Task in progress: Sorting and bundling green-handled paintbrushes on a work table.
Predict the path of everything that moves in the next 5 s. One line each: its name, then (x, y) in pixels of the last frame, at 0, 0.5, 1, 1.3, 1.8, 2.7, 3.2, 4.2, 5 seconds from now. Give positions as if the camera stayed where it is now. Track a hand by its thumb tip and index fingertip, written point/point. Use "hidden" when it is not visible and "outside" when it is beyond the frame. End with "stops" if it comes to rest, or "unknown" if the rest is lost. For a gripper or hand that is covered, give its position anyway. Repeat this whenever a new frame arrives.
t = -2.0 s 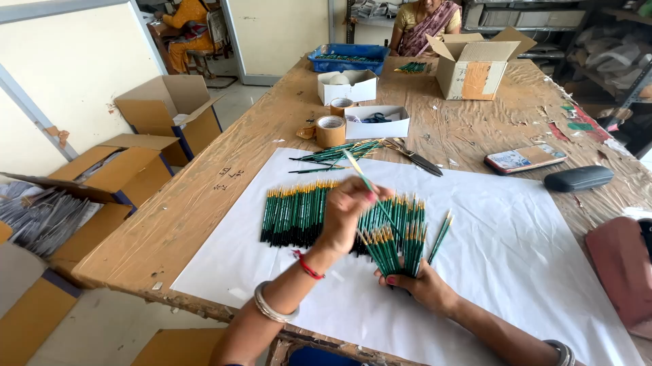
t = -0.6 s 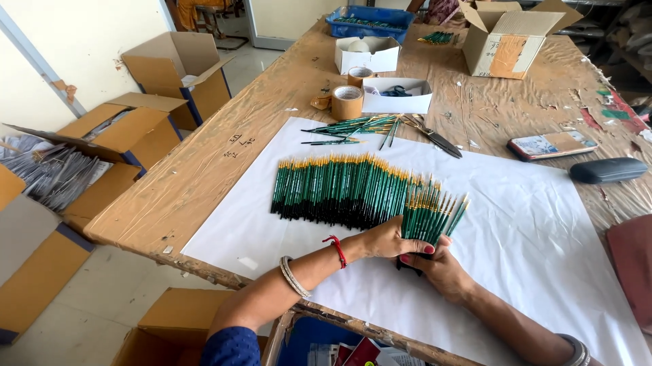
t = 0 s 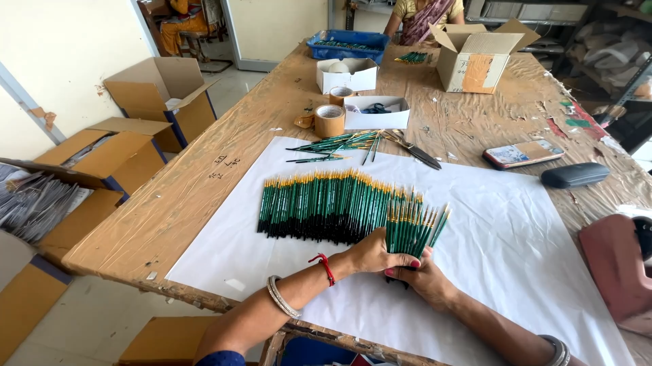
bunch of green paintbrushes: (411, 238) (411, 241) (410, 239) (415, 243) (420, 244) (412, 245) (407, 244) (354, 221) (223, 242)
left hand: (417, 264)/(427, 253) (420, 264)/(428, 254) (418, 264)/(427, 253) (401, 220)/(408, 216) (397, 210)/(402, 213) (393, 210)/(401, 221) (410, 225)/(409, 227) (372, 214)/(368, 229) (243, 252)/(222, 230)
right hand: (391, 271)/(389, 264) (392, 267)/(390, 261) (393, 268)/(387, 264) (393, 264)/(384, 254) (396, 263)/(383, 249) (393, 265)/(382, 252) (393, 265)/(380, 250) (396, 243)/(383, 243) (415, 213)/(430, 214)

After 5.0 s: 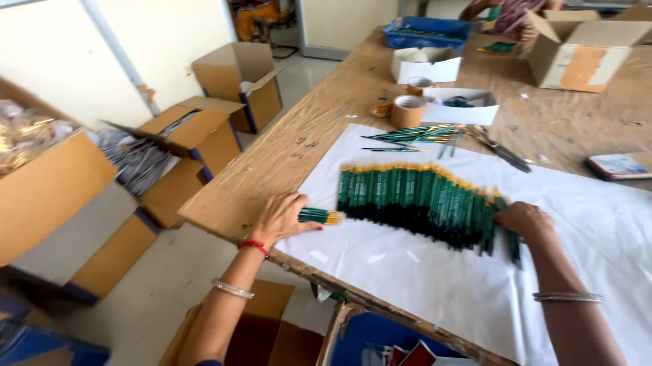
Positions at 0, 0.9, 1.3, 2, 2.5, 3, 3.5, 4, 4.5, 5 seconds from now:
bunch of green paintbrushes: (308, 216) (293, 219) stops
bunch of green paintbrushes: (511, 236) (514, 295) (514, 297) (519, 300) (526, 304) (532, 309) (533, 305) (527, 301) stops
left hand: (321, 228)/(302, 206) (488, 276)/(499, 268) (530, 342)/(547, 338) (539, 347)/(560, 338) (539, 342)/(545, 335) (543, 350)/(552, 343) (545, 342)/(561, 337) (537, 340)/(546, 331) (533, 331)/(562, 329) (523, 258)/(538, 267)
right hand: (494, 215)/(509, 218) (485, 312)/(473, 308) (482, 324)/(485, 310) (488, 329)/(487, 322) (495, 325)/(495, 317) (494, 330)/(508, 311) (500, 329)/(514, 302) (494, 325)/(509, 297) (489, 322)/(493, 308) (490, 316)/(483, 306)

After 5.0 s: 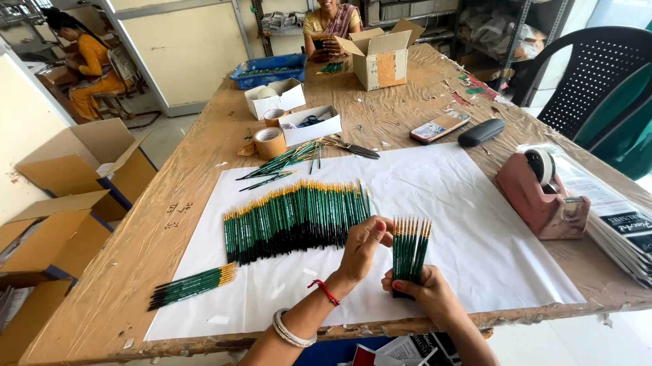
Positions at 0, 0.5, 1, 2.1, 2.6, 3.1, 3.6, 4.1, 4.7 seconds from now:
bunch of green paintbrushes: (409, 256) (407, 255) (407, 257) (339, 202) (324, 188) (371, 241) (373, 239) (335, 216) (340, 213)
left hand: (386, 228)/(401, 229) (406, 242)/(398, 237) (406, 237)/(405, 241) (363, 207)/(360, 204) (338, 170)/(353, 186) (399, 234)/(404, 234) (389, 226)/(396, 231) (357, 207)/(361, 226) (366, 208)/(361, 232)
right hand: (395, 282)/(388, 277) (397, 282)/(390, 277) (399, 282)/(392, 273) (424, 259)/(418, 258) (417, 266)/(409, 266) (401, 280)/(394, 272) (399, 282)/(391, 269) (411, 239)/(402, 222) (377, 193)/(379, 196)

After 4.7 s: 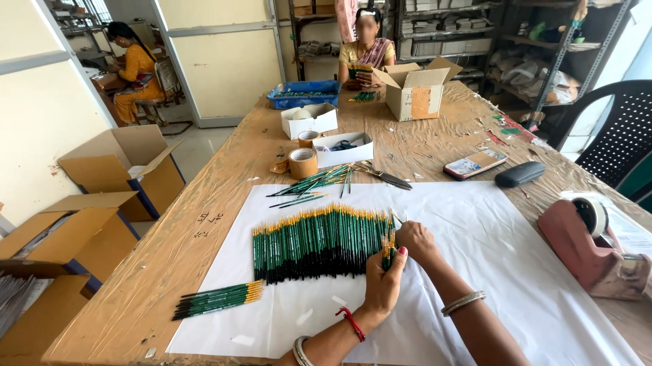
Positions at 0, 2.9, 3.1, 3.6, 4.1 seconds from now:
bunch of green paintbrushes: (388, 256) hidden (260, 334) stops
bunch of green paintbrushes: hidden (425, 305) (436, 309) (446, 311) (445, 310)
left hand: (403, 249)/(395, 273) (339, 297)/(345, 287) (446, 326)/(453, 325) (458, 345)/(458, 329) (454, 339)/(463, 327)
right hand: (405, 231)/(407, 234) (411, 333)/(408, 337) (423, 334)/(420, 323) (428, 344)/(424, 337) (430, 342)/(428, 327)

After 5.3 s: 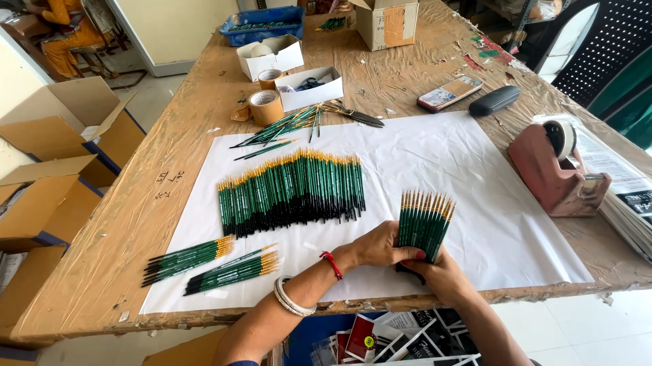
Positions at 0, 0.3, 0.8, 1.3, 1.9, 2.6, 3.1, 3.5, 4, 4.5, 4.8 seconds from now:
bunch of green paintbrushes: (423, 232) (422, 230) (422, 228) (425, 229) (422, 230) (381, 221) (357, 213) (314, 253) (279, 254) (271, 249) (274, 246)
bunch of green paintbrushes: hidden hidden hidden hidden hidden hidden hidden hidden hidden (362, 169) (412, 187)
left hand: (420, 255)/(424, 250) (424, 259)/(426, 247) (410, 212)/(406, 204) (416, 214)/(414, 214) (423, 218)/(419, 217) (395, 199)/(404, 217) (381, 197)/(381, 206) (333, 257)/(323, 254) (311, 255)/(288, 246) (306, 249)/(288, 242) (304, 242)/(289, 235)
right hand: (406, 260)/(404, 250) (402, 260)/(397, 251) (402, 256)/(395, 246) (407, 255)/(397, 236) (404, 256)/(396, 243) (407, 253)/(394, 239) (399, 256)/(385, 232) (388, 222)/(382, 227) (354, 169)/(374, 179) (353, 164)/(366, 171) (401, 169)/(399, 177)

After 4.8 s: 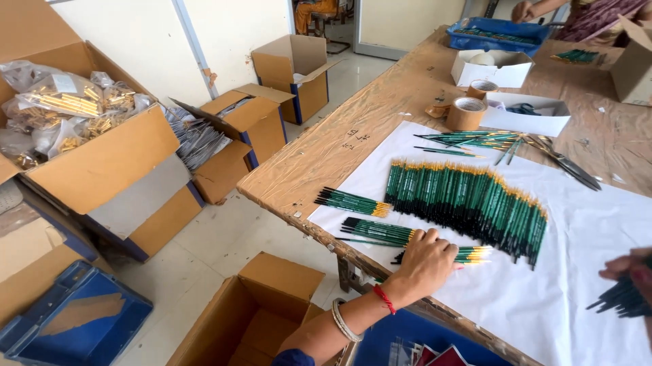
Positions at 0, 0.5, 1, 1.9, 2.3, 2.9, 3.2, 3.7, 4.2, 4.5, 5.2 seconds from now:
bunch of green paintbrushes: (627, 293) (606, 333) (600, 338) (608, 341) (611, 339) (590, 343) (600, 346) (612, 348) (606, 344) (609, 345) (599, 340)
left hand: (464, 268)/(451, 252) (614, 361)/(636, 345) outside/(618, 365) outside/(633, 356) (620, 343)/(629, 340) (538, 186)/(552, 187) (608, 239)/(625, 268) (641, 339)/(647, 333) (634, 338)/(638, 333) (635, 336)/(637, 331) (593, 289)/(617, 292)
right hand: (625, 264)/(612, 271) (562, 346)/(552, 338) (550, 355)/(550, 343) (554, 354)/(552, 344) (556, 355)/(552, 344) (554, 355)/(546, 341) (557, 357)/(549, 345) (556, 358)/(551, 344) (555, 354)/(550, 340) stops

